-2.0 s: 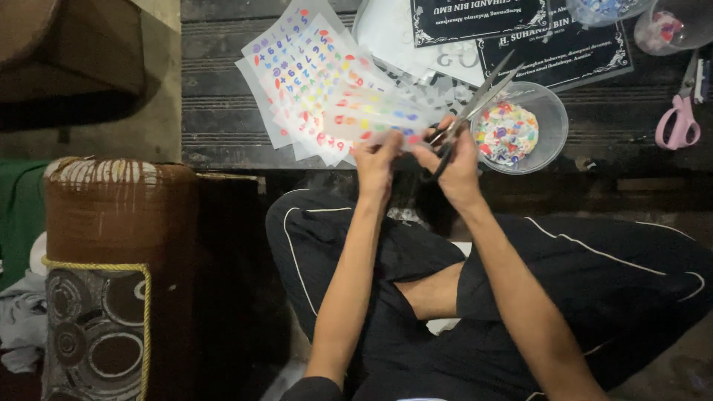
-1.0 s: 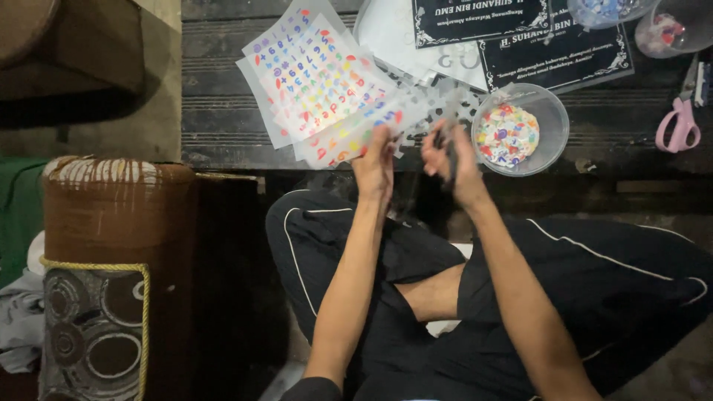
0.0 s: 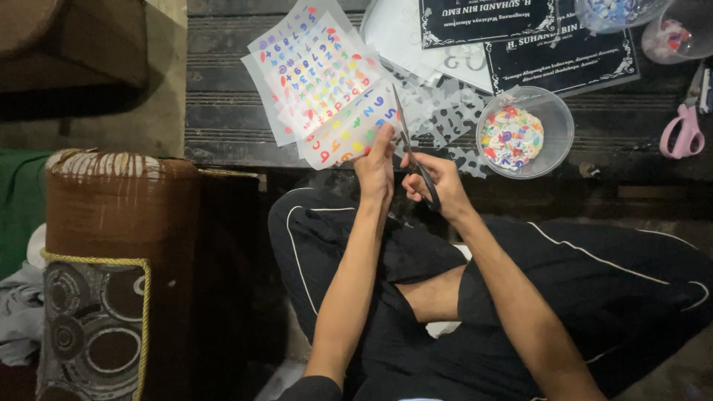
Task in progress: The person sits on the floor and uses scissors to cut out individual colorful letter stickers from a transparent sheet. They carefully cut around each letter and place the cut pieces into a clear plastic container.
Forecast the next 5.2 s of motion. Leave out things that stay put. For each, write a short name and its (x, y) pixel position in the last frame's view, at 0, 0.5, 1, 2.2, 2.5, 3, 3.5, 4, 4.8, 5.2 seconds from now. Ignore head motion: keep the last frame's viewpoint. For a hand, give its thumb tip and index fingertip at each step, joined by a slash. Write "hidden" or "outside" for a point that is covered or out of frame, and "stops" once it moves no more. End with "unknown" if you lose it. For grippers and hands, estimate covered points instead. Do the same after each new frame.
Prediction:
black-handled scissors: (410, 154) (435, 145) (445, 133) (511, 110) (482, 121) (452, 157) (451, 173) (445, 178) (442, 176) (448, 180)
translucent sheet of colorful letter stickers: (351, 128) (364, 109) (290, 90) (448, 103) (442, 165) (421, 185) (407, 208) (402, 217) (400, 219) (410, 217)
left hand: (390, 126)/(377, 121) (402, 218)/(402, 206) (330, 114)/(310, 88) (459, 145)/(461, 117) (457, 155)/(450, 101) (411, 130)/(408, 144) (415, 163)/(411, 166) (417, 177)/(412, 180) (416, 172)/(412, 174) (423, 165)/(416, 170)
right hand: (407, 176)/(402, 165) (439, 170)/(423, 157) (447, 147)/(431, 146) (462, 125)/(488, 115) (448, 158)/(465, 131) (457, 206)/(442, 174) (474, 225)/(456, 202) (462, 226)/(444, 201) (462, 212)/(452, 210) (459, 210)/(451, 208)

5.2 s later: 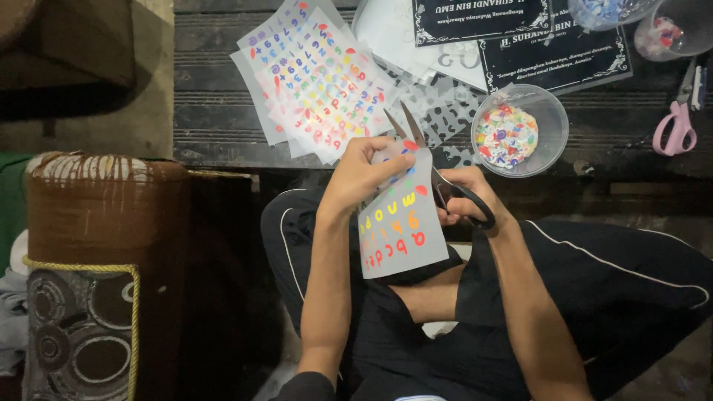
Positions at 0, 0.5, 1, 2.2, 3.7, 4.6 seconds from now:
black-handled scissors: (436, 176) (434, 177) (441, 181) (463, 182) (482, 123) (434, 174)
translucent sheet of colorful letter stickers: (399, 214) (394, 217) (388, 220) (392, 217) (390, 123) (360, 113)
left hand: (411, 161)/(404, 167) (408, 167)/(399, 175) (411, 177)/(401, 186) (409, 185)/(399, 143) (407, 124)/(406, 129) (385, 120)/(383, 135)
right hand: (447, 206)/(439, 204) (442, 210)/(445, 211) (459, 216)/(455, 209) (470, 210)/(466, 197) (441, 145)/(460, 130) (436, 217)/(422, 182)

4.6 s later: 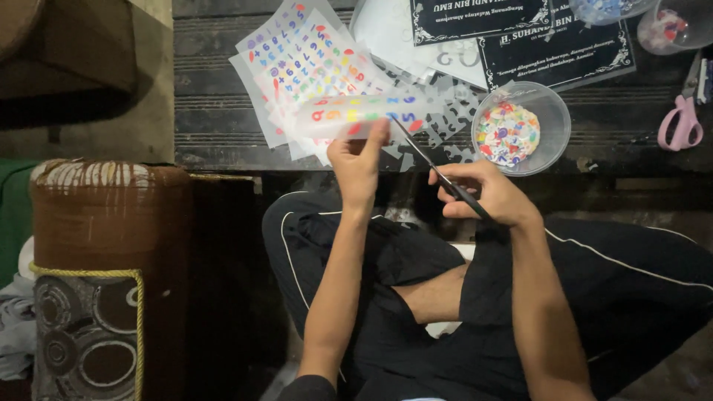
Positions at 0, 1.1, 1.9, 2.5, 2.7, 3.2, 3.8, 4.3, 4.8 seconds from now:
black-handled scissors: (438, 174) (440, 169) (436, 154) (440, 155) (440, 156) (458, 156) (458, 173) (454, 173) (452, 182)
translucent sheet of colorful letter stickers: (362, 114) (371, 110) (365, 114) (373, 124) (366, 125) (390, 119) (417, 151) (411, 174) (398, 200)
left hand: (387, 120)/(386, 135) (407, 127)/(403, 144) (416, 134)/(399, 128) (423, 134)/(403, 127) (425, 133)/(403, 124) (460, 165)/(445, 159) (414, 135)/(381, 93) (423, 146)/(405, 136) (405, 151)/(405, 167)
right hand: (440, 217)/(426, 181) (444, 212)/(430, 185) (432, 179)/(420, 174) (431, 177)/(425, 182) (433, 179)/(427, 171) (446, 172)/(440, 169) (473, 204)/(447, 193) (467, 208)/(451, 200) (458, 220)/(455, 214)

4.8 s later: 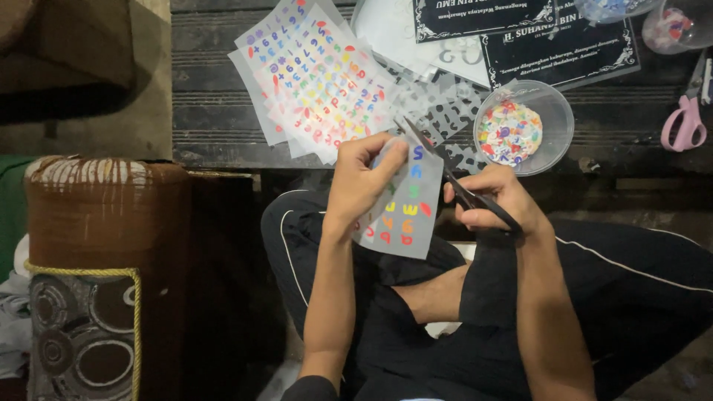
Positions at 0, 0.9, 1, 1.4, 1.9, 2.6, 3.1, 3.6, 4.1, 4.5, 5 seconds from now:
black-handled scissors: (452, 180) (447, 182) (447, 182) (446, 185) (460, 188) (457, 185) (452, 179) (450, 176) (441, 176) (487, 115) (497, 115)
translucent sheet of colorful letter stickers: (398, 198) (395, 200) (395, 200) (398, 196) (414, 188) (412, 187) (412, 180) (411, 177) (404, 173) (406, 189) (412, 203)
small red sticker cutout: hidden hidden hidden hidden hidden hidden hidden hidden hidden (437, 141) (455, 153)
left hand: (405, 148)/(405, 165) (403, 147)/(404, 163) (403, 145)/(404, 161) (402, 144)/(407, 156) (415, 137)/(418, 149) (414, 138)/(416, 150) (413, 129)/(417, 143) (411, 129)/(414, 142) (397, 121)/(406, 127) (421, 138)/(423, 142) (434, 154)/(435, 160)
right hand: (458, 218)/(455, 213) (451, 214)/(455, 217) (449, 213)/(454, 216) (441, 207)/(453, 217) (443, 196)/(455, 208) (437, 199)/(453, 210) (434, 184)/(447, 200) (433, 182)/(444, 197) (416, 190)/(421, 184) (456, 144)/(467, 126) (458, 142)/(475, 128)

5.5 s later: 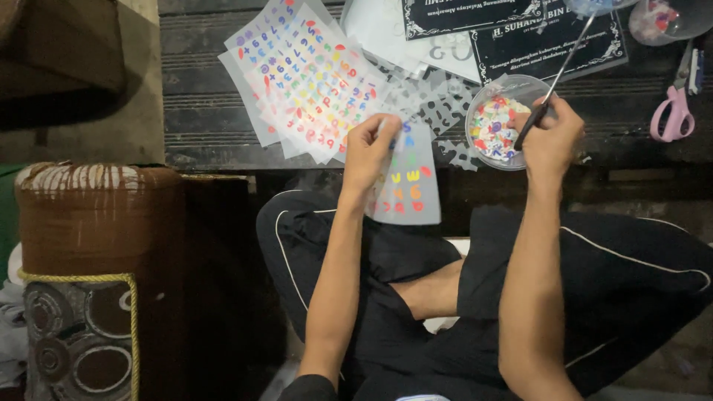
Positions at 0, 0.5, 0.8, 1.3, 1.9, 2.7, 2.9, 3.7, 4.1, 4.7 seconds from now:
black-handled scissors: (544, 104) (497, 99) (466, 110) (514, 92) (491, 106) (532, 109) (458, 143) (407, 153) (414, 147) (415, 148)
translucent sheet of colorful letter stickers: (401, 173) (405, 143) (411, 150) (410, 101) (398, 77) (389, 99) (335, 105) (337, 120) (371, 91) (364, 107)
left hand: (395, 123)/(403, 126) (361, 106)/(370, 120) (377, 110)/(377, 118) (373, 117)/(365, 112) (397, 128)/(382, 107) (388, 135)/(382, 127) (364, 111)/(367, 110) (378, 120)/(372, 111) (392, 119)/(388, 119) (396, 119)/(390, 127)
right hand: (516, 122)/(535, 103) (474, 104)/(486, 101) (429, 148)/(446, 118) (487, 97)/(496, 90) (445, 115)/(472, 119) (484, 100)/(523, 92) (436, 184)/(437, 133) (420, 208)/(398, 176) (422, 199)/(400, 168) (424, 195)/(402, 167)

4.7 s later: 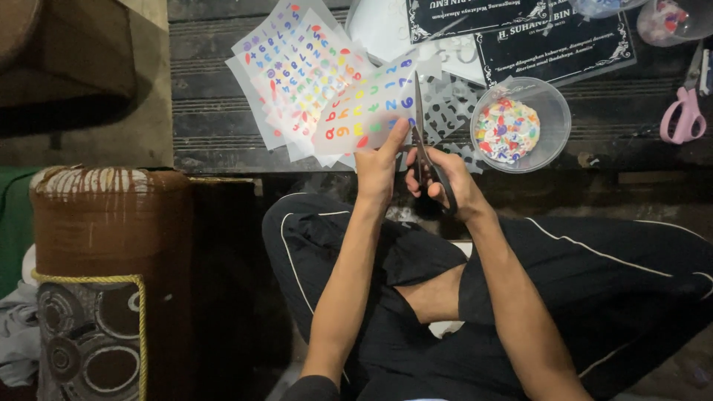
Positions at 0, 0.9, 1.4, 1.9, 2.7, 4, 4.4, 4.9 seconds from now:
black-handled scissors: (421, 148) (423, 149) (426, 157) (426, 158) stops
translucent sheet of colorful letter stickers: (370, 107) (360, 106) (369, 105) (373, 102) (379, 97) (386, 100) (391, 106) (403, 97)
left hand: (402, 119)/(396, 126) (403, 123)/(395, 121) (401, 123)/(371, 111) (392, 120)/(388, 129) (380, 115)/(390, 130) (372, 119)/(364, 88) (378, 115)/(373, 100) (387, 124)/(380, 94)
right hand: (429, 194)/(408, 166) (440, 192)/(418, 177) (435, 191)/(429, 185) (437, 190)/(428, 184) (436, 188)/(428, 179) (429, 194)/(428, 191) (423, 195)/(423, 184) (424, 193)/(423, 185)

